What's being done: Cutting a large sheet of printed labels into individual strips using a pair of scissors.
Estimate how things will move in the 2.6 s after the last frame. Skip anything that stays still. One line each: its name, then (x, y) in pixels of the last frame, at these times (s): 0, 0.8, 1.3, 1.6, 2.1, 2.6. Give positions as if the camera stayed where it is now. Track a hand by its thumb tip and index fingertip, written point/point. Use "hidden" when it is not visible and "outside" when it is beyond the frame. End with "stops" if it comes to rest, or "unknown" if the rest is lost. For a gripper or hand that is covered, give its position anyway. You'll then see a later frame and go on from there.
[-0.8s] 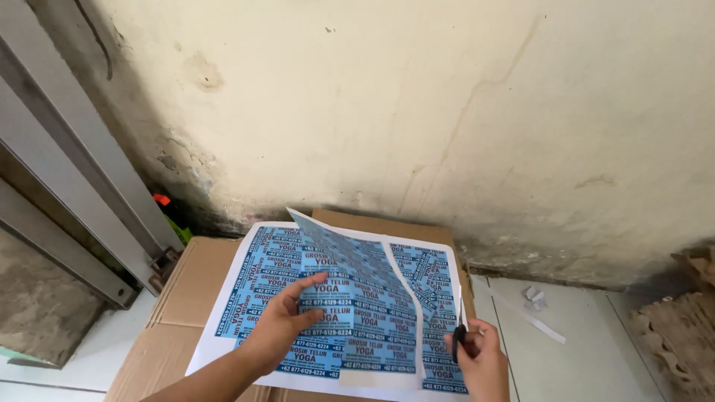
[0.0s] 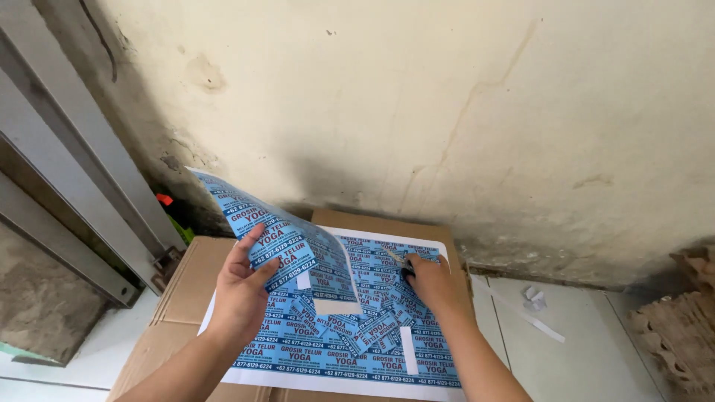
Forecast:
partly cut sheet of blue labels: (285, 251) (295, 253) (298, 253) (321, 259) (378, 234) (413, 307)
black-handled scissors: (404, 266) (407, 341) (411, 338) (411, 339) (423, 347) (440, 359)
left hand: (274, 263)/(264, 226) (287, 276)/(283, 242) (288, 269)/(279, 241) (313, 264)/(308, 226) (349, 236)/(350, 191) (343, 298)/(372, 264)
right hand: (413, 278)/(410, 258) (407, 373)/(415, 335) (418, 361)/(416, 335) (420, 361)/(418, 331) unknown

